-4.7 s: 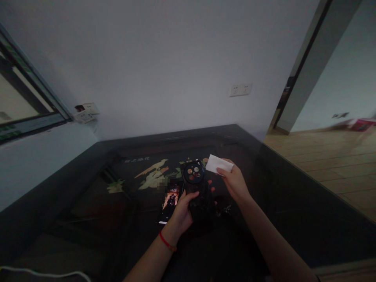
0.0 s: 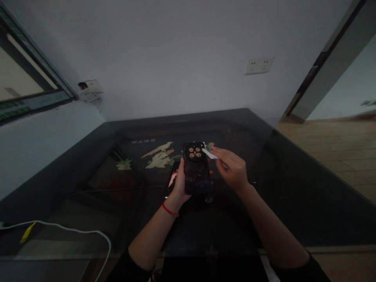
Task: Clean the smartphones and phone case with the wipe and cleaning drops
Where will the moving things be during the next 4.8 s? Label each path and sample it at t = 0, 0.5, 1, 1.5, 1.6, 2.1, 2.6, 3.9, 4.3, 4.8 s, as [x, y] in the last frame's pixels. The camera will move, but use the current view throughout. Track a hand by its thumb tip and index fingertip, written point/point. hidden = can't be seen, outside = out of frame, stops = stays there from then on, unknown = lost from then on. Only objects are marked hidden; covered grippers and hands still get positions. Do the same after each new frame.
white wipe: [209, 154] [206, 157] [193, 170] [209, 186] [209, 177] [203, 190] [208, 182] [207, 174] [204, 191] [203, 188]
left hand: [185, 159]/[202, 157] [185, 160]/[202, 157] [185, 161]/[201, 162] [187, 160]/[206, 159] [188, 161]/[206, 160] [183, 159]/[203, 158] [187, 163]/[203, 161] [188, 166]/[201, 164] [184, 166]/[197, 163] [187, 167]/[202, 165]
right hand: [217, 160]/[207, 153] [213, 163]/[203, 158] [202, 174]/[190, 170] [216, 192]/[202, 188] [216, 185]/[203, 179] [211, 199]/[199, 195] [216, 189]/[204, 186] [215, 182]/[205, 173] [212, 200]/[201, 191] [209, 194]/[198, 192]

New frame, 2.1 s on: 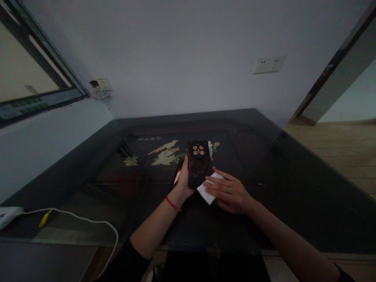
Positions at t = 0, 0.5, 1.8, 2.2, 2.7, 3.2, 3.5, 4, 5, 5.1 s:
dark patterned phone case: [200, 165] [203, 167] [202, 168] [200, 168] [202, 170] [223, 186] [240, 188] [226, 184] [209, 188] [209, 188]
blue smartphone: [177, 174] [177, 174] [177, 174] [177, 174] [177, 174] [177, 174] [177, 174] [177, 174] [189, 174] [189, 174]
white wipe: [209, 189] [213, 181] [213, 173] [209, 189] [208, 186] [237, 161] [237, 163] [235, 164] [221, 170] [220, 169]
left hand: [189, 157]/[209, 157] [192, 161]/[208, 160] [193, 164]/[206, 163] [190, 164]/[203, 162] [193, 165]/[207, 164] [208, 174]/[211, 165] [227, 180]/[216, 159] [229, 175]/[216, 160] [194, 176]/[187, 158] [194, 178]/[185, 159]
right hand: [216, 198]/[204, 193] [221, 188]/[209, 184] [220, 181]/[210, 172] [217, 198]/[206, 189] [214, 193]/[203, 190] [241, 157]/[237, 160] [240, 158]/[235, 160] [238, 160]/[234, 162] [223, 165]/[219, 167] [222, 165]/[219, 167]

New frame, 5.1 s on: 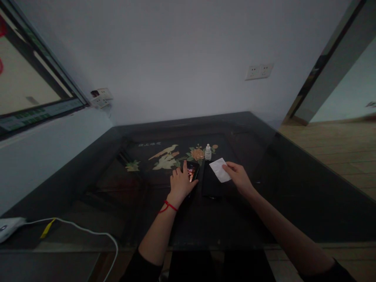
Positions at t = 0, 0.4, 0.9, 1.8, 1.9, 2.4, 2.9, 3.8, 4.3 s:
blue smartphone: [190, 176] [191, 173] [204, 173] [215, 183] [213, 181] [213, 180] [202, 170] [206, 170] [211, 177]
white wipe: [220, 170] [211, 172] [219, 168] [213, 158] [210, 171] [215, 158] [199, 191] [202, 181] [215, 157]
left hand: [196, 180]/[186, 162] [198, 175]/[186, 161] [199, 163]/[205, 162] [206, 170]/[214, 164] [203, 168]/[214, 165] [201, 169]/[211, 163] [188, 161]/[200, 157] [196, 165]/[203, 158] [202, 167]/[207, 158]
right hand: [221, 166]/[219, 168] [212, 166]/[210, 168] [220, 163]/[219, 163] [221, 164]/[210, 159] [217, 172]/[205, 168] [221, 166]/[210, 158] [207, 199]/[193, 197] [210, 188]/[199, 183] [223, 166]/[214, 157]

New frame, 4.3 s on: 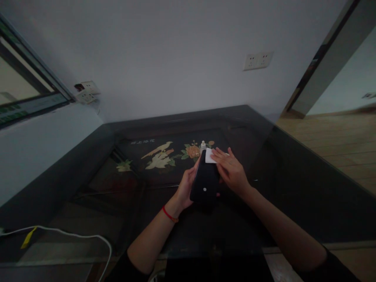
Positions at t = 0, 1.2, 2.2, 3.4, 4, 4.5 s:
blue smartphone: [206, 177] [204, 186] [195, 172] [193, 169] [202, 178] [205, 182]
white wipe: [210, 156] [199, 176] [195, 191] [198, 186] [207, 164] [211, 156]
left hand: [196, 167]/[202, 156] [190, 164]/[214, 167] [175, 159]/[192, 155] [181, 162]/[194, 156] [189, 162]/[198, 156] [195, 165]/[203, 158]
right hand: [219, 165]/[209, 156] [208, 180]/[196, 175] [203, 200]/[191, 196] [207, 193]/[195, 186] [213, 173]/[202, 166] [217, 166]/[207, 158]

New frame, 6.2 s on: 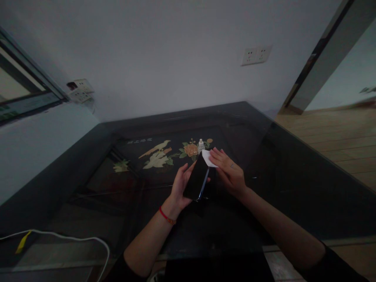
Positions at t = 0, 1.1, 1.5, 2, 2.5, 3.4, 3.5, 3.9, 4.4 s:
blue smartphone: [198, 176] [206, 175] [206, 176] [201, 178] [203, 175] [199, 170] stops
white wipe: [209, 158] [219, 149] [202, 146] [195, 165] [195, 156] [204, 193] [213, 193] [204, 196] [201, 192]
right hand: [217, 170]/[208, 158] [223, 150]/[218, 154] [207, 149]/[201, 149] [203, 171]/[193, 167] [203, 163]/[195, 159] [214, 196]/[202, 194] [220, 195]/[209, 194] [214, 197]/[202, 196] [210, 195]/[198, 193]

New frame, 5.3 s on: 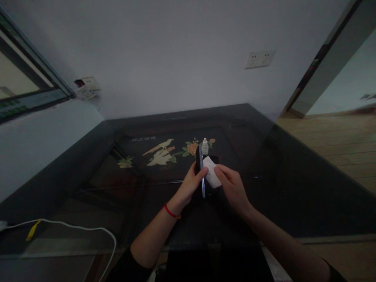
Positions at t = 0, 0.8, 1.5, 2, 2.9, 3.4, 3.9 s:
blue smartphone: [200, 171] [203, 178] [204, 177] [202, 175] [197, 167] stops
white wipe: [212, 172] [202, 151] [208, 149] [196, 168] [185, 195] [186, 194] [198, 168]
left hand: [207, 167]/[205, 160] [193, 161]/[208, 158] [189, 160]/[209, 157] [184, 159]/[207, 160] [175, 156]/[208, 156] [175, 155]/[207, 153] [174, 156]/[201, 151]
right hand: [214, 168]/[208, 171] [209, 160]/[201, 155] [215, 159]/[205, 150] [203, 175]/[193, 172] [194, 197]/[182, 194] [194, 199]/[183, 197] [207, 175]/[196, 170]

